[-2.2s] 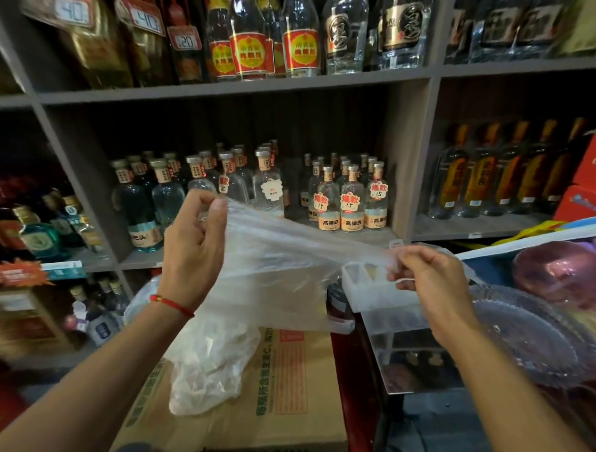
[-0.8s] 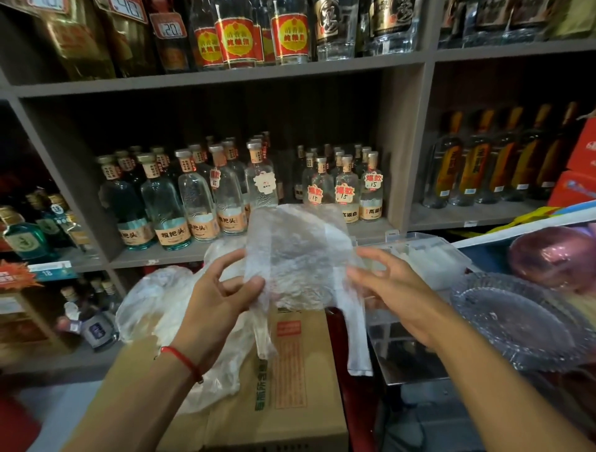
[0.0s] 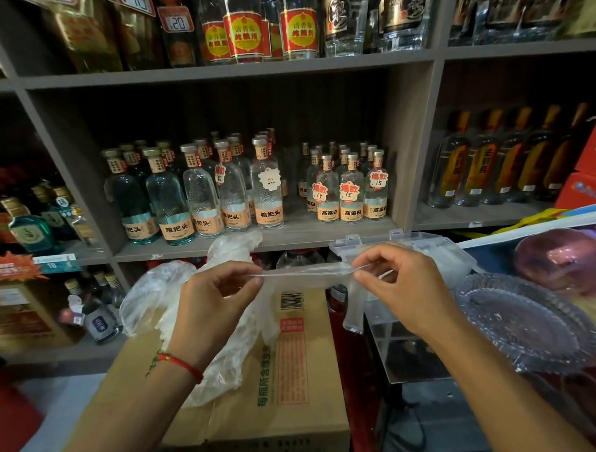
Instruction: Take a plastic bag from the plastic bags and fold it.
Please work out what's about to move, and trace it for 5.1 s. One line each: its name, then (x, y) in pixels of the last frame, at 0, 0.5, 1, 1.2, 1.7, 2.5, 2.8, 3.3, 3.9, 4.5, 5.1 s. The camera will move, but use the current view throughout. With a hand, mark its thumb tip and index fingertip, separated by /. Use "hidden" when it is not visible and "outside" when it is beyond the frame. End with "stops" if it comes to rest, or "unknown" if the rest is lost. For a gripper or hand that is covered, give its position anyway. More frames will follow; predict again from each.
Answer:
translucent white plastic bag: (307, 278) (315, 300) (319, 319) (310, 319) (314, 325) (299, 312) (296, 321) (307, 319) (303, 337) (338, 320) (339, 335)
left hand: (261, 281)/(263, 273) (261, 269)/(264, 268) (266, 273)/(272, 307) (261, 270)/(260, 302) (253, 280)/(264, 298) (262, 299)/(252, 279) (253, 300)/(256, 285) (268, 314)/(270, 307) (290, 313)/(288, 315) (317, 314)/(318, 295) (308, 310)/(311, 307)
right hand: (357, 274)/(354, 267) (372, 244)/(365, 238) (354, 252)/(354, 264) (360, 251)/(358, 284) (353, 252)/(352, 268) (339, 293)/(345, 267) (339, 294)/(330, 271) (342, 292)/(341, 289) (298, 318)/(299, 299) (337, 294)/(335, 290) (337, 296)/(332, 291)

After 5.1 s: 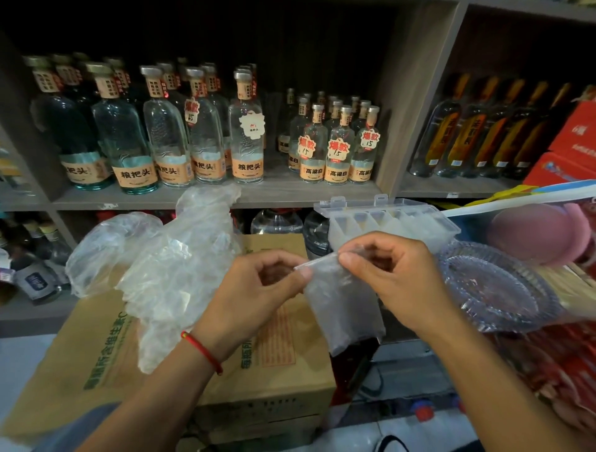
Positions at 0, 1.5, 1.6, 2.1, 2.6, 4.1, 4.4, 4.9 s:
translucent white plastic bag: (341, 300) (323, 293) (323, 289) (323, 301) (329, 288) (305, 284) (297, 281) (312, 285)
left hand: (307, 273)/(310, 270) (300, 297)/(300, 299) (297, 293)/(297, 291) (287, 285)/(304, 280) (312, 308)/(321, 287) (283, 259)/(291, 275) (277, 258)/(288, 270) (285, 259)/(304, 275)
right hand: (340, 259)/(338, 254) (337, 286)/(329, 276) (341, 288)/(332, 276) (315, 289)/(314, 267) (320, 286)/(330, 256) (287, 255)/(291, 260) (308, 244)/(309, 262) (299, 262)/(302, 258)

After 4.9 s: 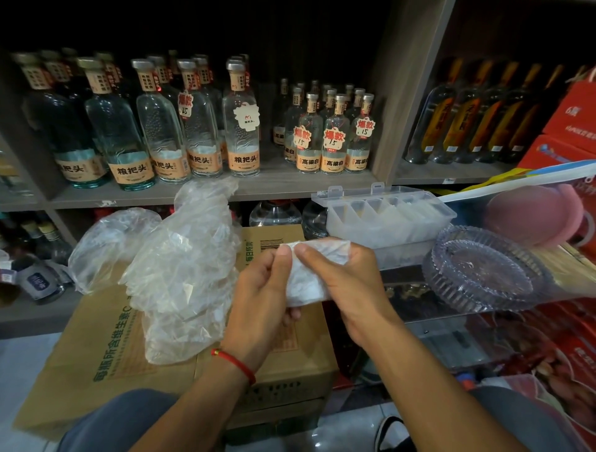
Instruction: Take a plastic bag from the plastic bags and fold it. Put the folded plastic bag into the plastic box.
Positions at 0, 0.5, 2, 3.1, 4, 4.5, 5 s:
translucent white plastic bag: (312, 272) (314, 269) (314, 275) (308, 274) (308, 272) (344, 272) (401, 219)
left hand: (285, 248)/(304, 262) (290, 257)/(296, 273) (335, 296)/(344, 295) (288, 254)/(299, 275) (287, 253)/(295, 269) (327, 253)/(335, 269) (377, 215)/(379, 220)
right hand: (299, 250)/(301, 246) (320, 239)/(314, 245) (315, 263)/(316, 239) (316, 240)/(325, 284) (316, 265)/(309, 267) (342, 272)/(343, 267) (416, 230)/(416, 228)

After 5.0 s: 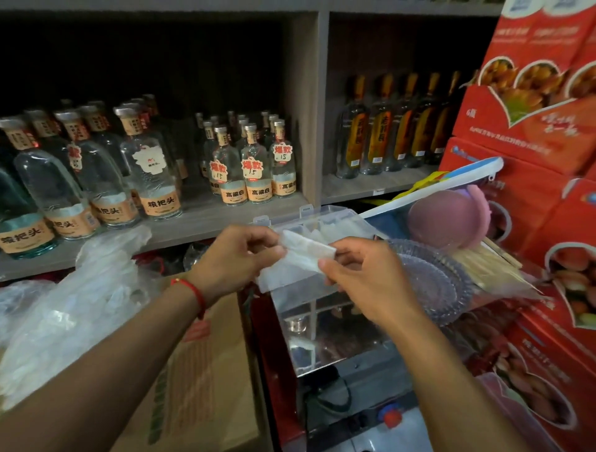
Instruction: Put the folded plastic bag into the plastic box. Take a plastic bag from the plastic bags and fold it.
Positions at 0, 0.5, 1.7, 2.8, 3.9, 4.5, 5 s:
translucent white plastic bag: (305, 252) (323, 225) (315, 238) (314, 242) hidden hidden hidden
translucent white plastic bag: hidden hidden hidden hidden hidden (81, 290) (158, 338)
left hand: (282, 250)/(284, 255) (314, 221)/(316, 214) (311, 221)/(324, 228) (311, 216)/(316, 235) (50, 349)/(24, 303) (7, 316)/(24, 280) (111, 307)/(112, 307)
right hand: (322, 261)/(320, 259) (338, 227)/(336, 232) (328, 235)/(326, 239) (322, 254)/(319, 242) (53, 334)/(66, 281) (128, 265)/(114, 264) (217, 275)/(198, 275)

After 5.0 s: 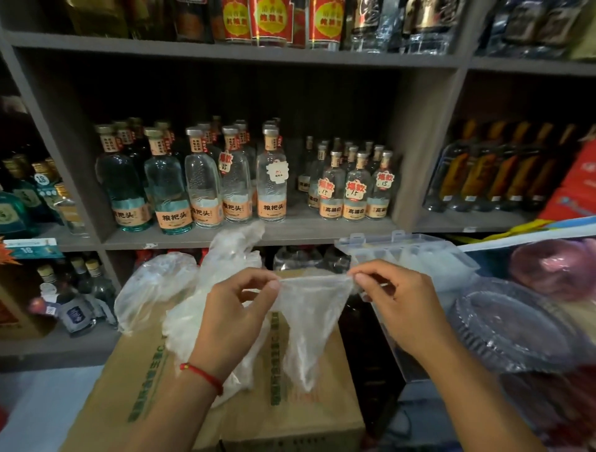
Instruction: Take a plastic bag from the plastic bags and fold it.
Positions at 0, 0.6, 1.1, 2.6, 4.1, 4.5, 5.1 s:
translucent white plastic bag: (310, 317) (331, 359) (294, 313) (322, 303) (345, 306) (307, 315) (300, 311)
left hand: (275, 284)/(281, 284) (310, 297)/(317, 284) (271, 273)/(272, 270) (247, 265)/(258, 275) (301, 296)/(303, 292) (260, 275)/(261, 280) (243, 271)/(246, 275)
right hand: (358, 276)/(346, 273) (358, 295)/(352, 279) (338, 325)/(339, 292) (419, 286)/(407, 280) (383, 291)/(385, 276) (402, 291)/(387, 276) (399, 300)/(391, 292)

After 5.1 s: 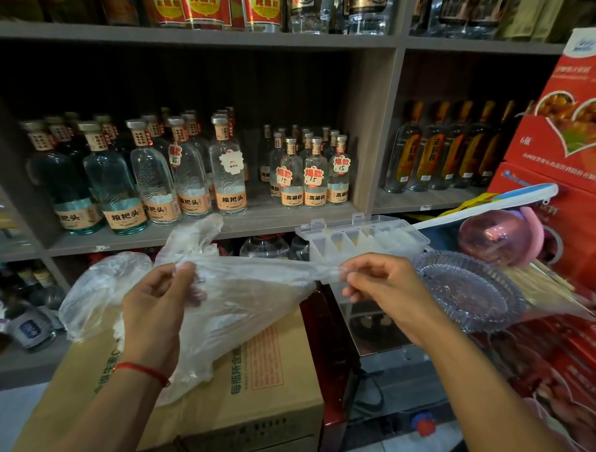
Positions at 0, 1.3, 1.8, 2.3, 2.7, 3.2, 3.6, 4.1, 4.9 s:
translucent white plastic bag: (251, 298) (274, 291) (274, 290) (288, 241) (305, 248) (286, 267) (286, 271) (287, 273) (284, 289)
left hand: (189, 263)/(194, 268) (189, 241)/(198, 251) (258, 208)/(264, 216) (227, 225)/(254, 239) (261, 272)/(252, 246) (237, 268)/(237, 242) (235, 273)/(239, 251) (239, 280)/(235, 253) (229, 274)/(229, 281)
right hand: (350, 279)/(341, 272) (383, 257)/(374, 254) (294, 251)/(287, 238) (329, 208)/(321, 225) (347, 218)/(342, 238) (335, 251)/(333, 228) (331, 267)/(330, 240) (333, 269)/(333, 230) (334, 259)/(332, 235)

